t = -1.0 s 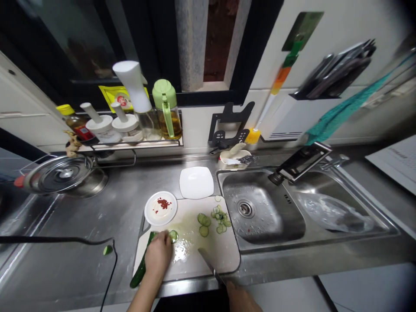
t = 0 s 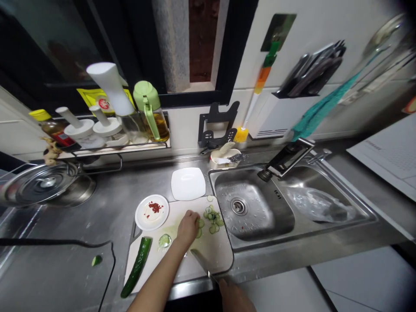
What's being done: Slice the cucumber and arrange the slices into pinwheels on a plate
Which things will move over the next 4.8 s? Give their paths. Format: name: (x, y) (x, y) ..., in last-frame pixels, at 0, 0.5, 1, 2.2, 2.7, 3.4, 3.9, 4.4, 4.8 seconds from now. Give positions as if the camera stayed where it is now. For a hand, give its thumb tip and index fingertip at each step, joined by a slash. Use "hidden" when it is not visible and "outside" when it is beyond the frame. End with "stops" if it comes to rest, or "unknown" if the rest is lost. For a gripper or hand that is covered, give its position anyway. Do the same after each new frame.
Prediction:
thin cucumber slice: (201, 223) (200, 222) (200, 224) (184, 242) (184, 242) (182, 241) (165, 239) stops
left hand: (196, 221)/(200, 220) (192, 221)/(195, 216) (196, 221)/(201, 222) (176, 241)/(180, 245) (176, 242)/(180, 246) (175, 241)/(179, 246) (157, 241)/(158, 237) (191, 232)/(193, 229) (191, 232)/(195, 231)

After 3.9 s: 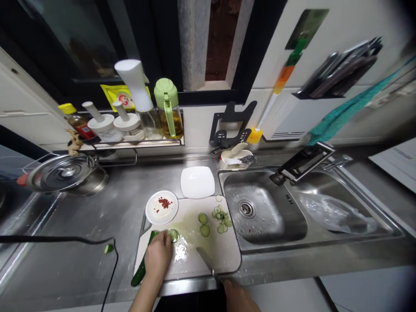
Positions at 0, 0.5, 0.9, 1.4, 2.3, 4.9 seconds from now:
kitchen knife with black handle: (209, 263) (209, 263) (209, 264) (208, 259) (207, 252) hidden
thin cucumber slice: (205, 231) (205, 231) (205, 232) (194, 237) (194, 236) (172, 234)
left hand: (167, 236)/(167, 233) (200, 230)/(201, 227) (199, 231)/(203, 230) (188, 234)/(193, 236) (187, 233)/(192, 235) (195, 224)/(198, 226)

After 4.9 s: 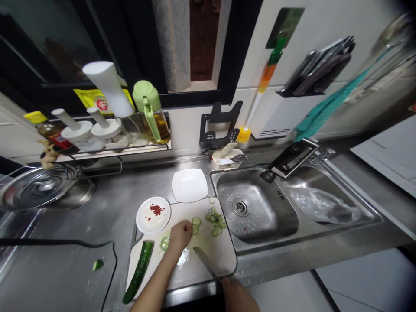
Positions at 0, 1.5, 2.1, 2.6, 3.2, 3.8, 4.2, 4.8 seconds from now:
thin cucumber slice: (194, 229) (189, 242) (186, 242) (168, 244) stops
thin cucumber slice: (196, 222) (196, 222) (196, 222) (196, 222) (197, 222) (194, 227) (190, 242) (190, 243)
left hand: (189, 229)/(191, 230) (181, 241)/(185, 245) (179, 242)/(181, 248) (160, 246)/(162, 247) (192, 222)/(194, 218) (187, 227)/(192, 224) (185, 243)/(187, 243) (182, 242)/(185, 245)

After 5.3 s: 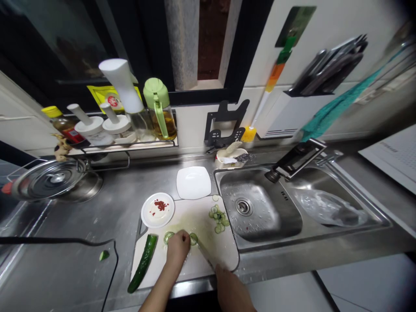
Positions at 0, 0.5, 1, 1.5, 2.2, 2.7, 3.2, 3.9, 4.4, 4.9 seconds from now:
kitchen knife with black handle: (207, 256) (207, 256) (210, 262) (209, 259) (226, 226) (225, 224) (224, 220) stops
white square plate: (194, 183) (194, 183) (194, 183) (194, 183) (194, 183) (194, 183) (195, 182) (195, 185) (199, 223) (196, 229)
thin cucumber slice: (193, 238) (193, 239) (176, 236) (170, 239) stops
left hand: (185, 236)/(189, 240) (185, 236)/(189, 240) (172, 234)/(175, 239) (172, 246)/(174, 242) (181, 260)/(186, 255) unknown
right hand: (228, 279)/(216, 276) (226, 281)/(215, 273) (235, 294)/(221, 279) (229, 286)/(220, 267) (228, 248)/(227, 233) (224, 247)/(226, 234) (215, 186)/(214, 184) (214, 186)/(212, 185) (222, 223)/(219, 222) (222, 231)/(218, 228)

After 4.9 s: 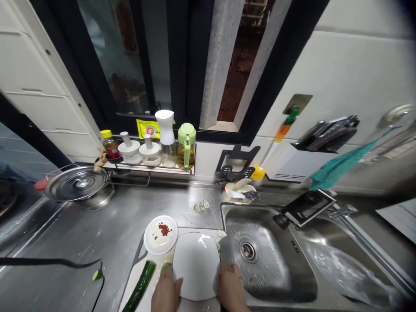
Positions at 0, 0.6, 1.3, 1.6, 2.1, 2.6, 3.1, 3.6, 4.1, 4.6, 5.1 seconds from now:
thin cucumber slice: (166, 267) (166, 267) (167, 271) (167, 271) (178, 275) (188, 267) (198, 253) (198, 247) stops
left hand: (176, 278)/(173, 265) (176, 280)/(174, 263) (162, 271)/(165, 268) (163, 271)/(165, 275) (173, 269)/(174, 271) unknown
right hand: (224, 274)/(219, 270) (221, 274)/(218, 270) (217, 290)/(213, 278) (203, 291)/(198, 281) (184, 269)/(181, 274) (194, 263)/(192, 267) (201, 252)/(200, 256) (203, 246)/(201, 252) (203, 244)/(201, 247) (203, 251)/(198, 253) (201, 256)/(196, 251)

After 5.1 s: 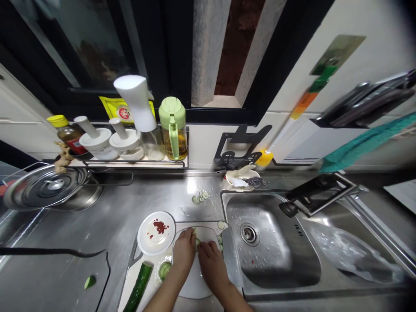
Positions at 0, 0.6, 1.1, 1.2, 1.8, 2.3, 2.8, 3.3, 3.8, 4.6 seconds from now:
thin cucumber slice: (165, 270) (165, 270) (165, 272) (166, 272) (187, 278) (194, 267) (200, 262) (199, 249) (198, 243) (198, 244)
left hand: (192, 234)/(195, 230) (159, 263)/(163, 259) (160, 276)/(164, 277) (160, 277)/(163, 280) (188, 274)/(184, 273) (193, 254)/(191, 274) (199, 255)/(192, 260) (194, 249)/(192, 256) (191, 241)/(193, 247) (192, 242)/(191, 242)
right hand: (202, 253)/(195, 248) (209, 271)/(201, 270) (206, 286)/(198, 284) (205, 287)/(197, 286) (192, 270)/(191, 272) (201, 264)/(199, 265) (203, 260)/(201, 263) (204, 244)/(202, 247) (201, 231)/(200, 235) (199, 233)/(199, 235)

